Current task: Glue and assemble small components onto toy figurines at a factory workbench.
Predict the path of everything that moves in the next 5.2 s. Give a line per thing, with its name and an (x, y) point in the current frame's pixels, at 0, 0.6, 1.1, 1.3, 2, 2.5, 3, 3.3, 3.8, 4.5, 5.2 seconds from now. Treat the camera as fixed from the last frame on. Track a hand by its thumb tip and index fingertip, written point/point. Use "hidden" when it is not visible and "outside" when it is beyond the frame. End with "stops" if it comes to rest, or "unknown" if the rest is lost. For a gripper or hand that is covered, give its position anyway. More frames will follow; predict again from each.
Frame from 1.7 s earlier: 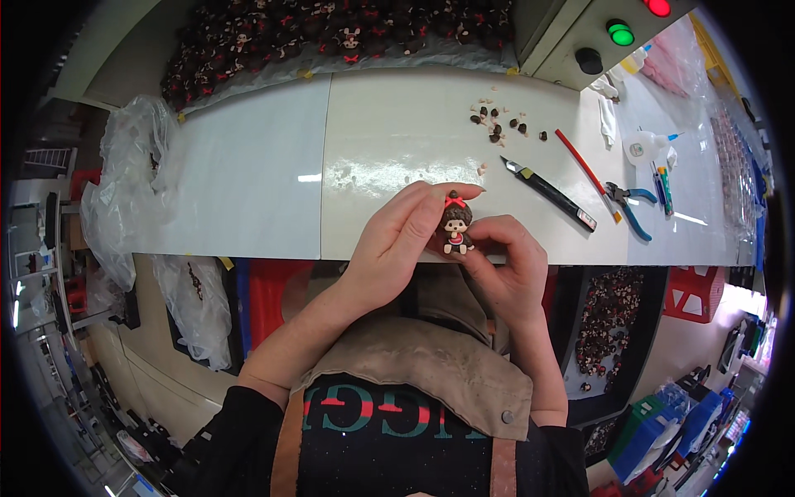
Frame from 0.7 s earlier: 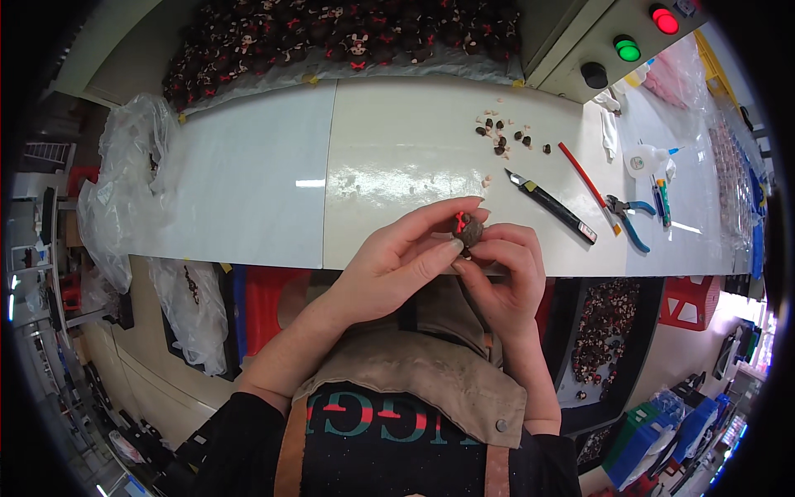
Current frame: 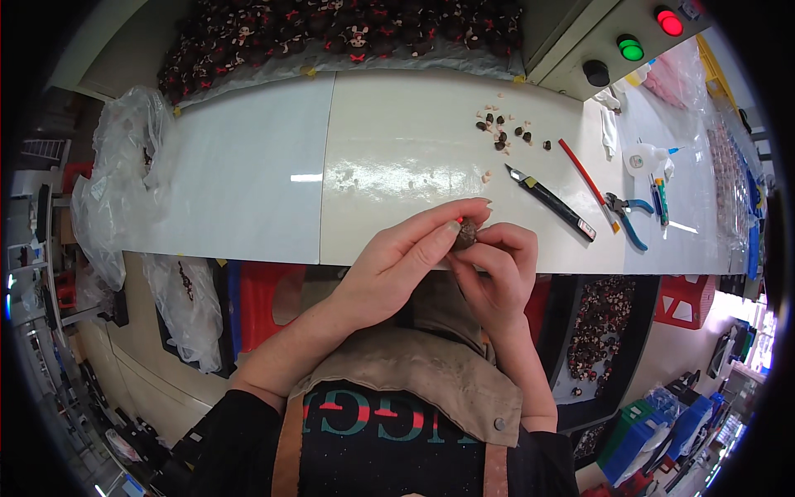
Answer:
brown toy figurine with red bow: (465, 234) (446, 243) (452, 243) (449, 246) (451, 251) (445, 259) (444, 265) (442, 265) (438, 264) (442, 236) (485, 231)
white glue bottle with blue tip: (645, 159) (645, 159) (648, 159) (646, 157) (627, 278) (562, 288) (536, 277) (535, 275) (532, 277) (642, 171) (645, 146)
left hand: (445, 230)/(475, 209) (427, 224)/(460, 214) (431, 218)/(466, 213) (430, 220)/(465, 216) (441, 224)/(476, 224) (444, 242)/(479, 238) (443, 246)/(481, 242) (442, 245)/(478, 241) (434, 228)/(479, 241) (455, 253)/(474, 206) (483, 246)/(497, 218)
right hand: (451, 254)/(464, 252) (551, 252)/(572, 238) (641, 146)/(651, 144) (635, 149)/(639, 147) (592, 309)/(622, 258) (537, 328)/(566, 272) (516, 313)/(544, 260) (518, 309)/(543, 259) (520, 302)/(545, 264) (633, 172)/(637, 158) (516, 252)/(541, 204)

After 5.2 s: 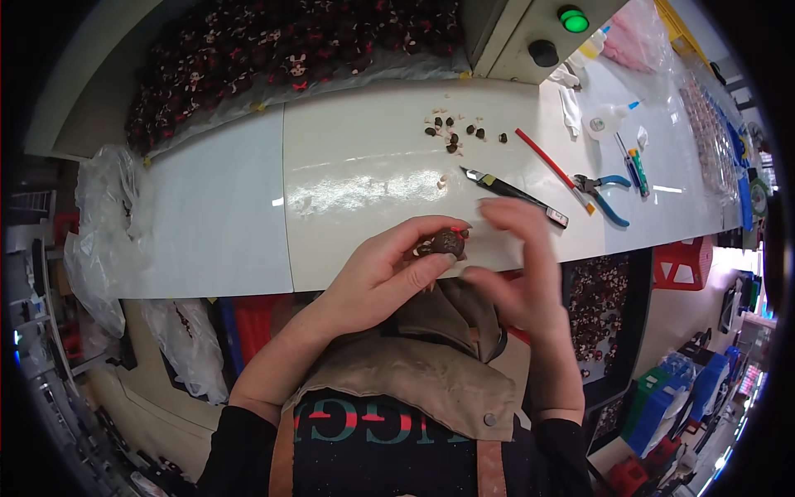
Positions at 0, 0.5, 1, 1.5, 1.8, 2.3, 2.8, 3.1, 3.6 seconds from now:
brown toy figurine with red bow: (443, 245) (449, 241) (450, 244) (449, 241) (448, 239) (450, 235) (452, 230) stops
left hand: (442, 261)/(457, 229) (446, 255)/(458, 229) (448, 256)/(457, 228) (448, 254)/(454, 226) (448, 253)/(456, 224) (450, 245)/(458, 226) (450, 238)/(461, 223) stops
right hand: (480, 260)/(498, 208) (458, 261)/(475, 226) (463, 260)/(474, 229) (461, 257)/(472, 225) (459, 257)/(472, 224) (461, 254)/(474, 221) stops

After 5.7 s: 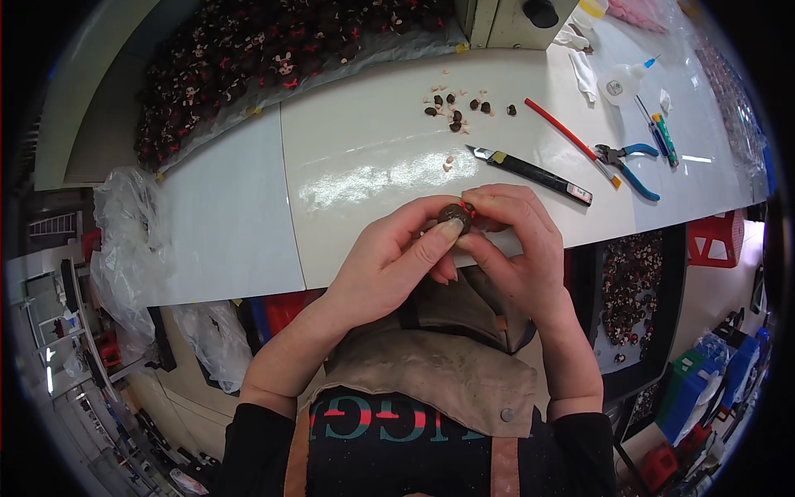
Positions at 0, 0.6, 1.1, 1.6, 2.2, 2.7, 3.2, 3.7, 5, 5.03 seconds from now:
right hand: (465, 237)/(474, 198) (464, 237)/(473, 198) (465, 237)/(471, 198) (467, 236)/(471, 196) (466, 237)/(470, 198) (465, 237)/(476, 203) (480, 226)/(483, 207) (483, 222)/(480, 208) (638, 300)/(636, 294) (632, 302)/(629, 295)

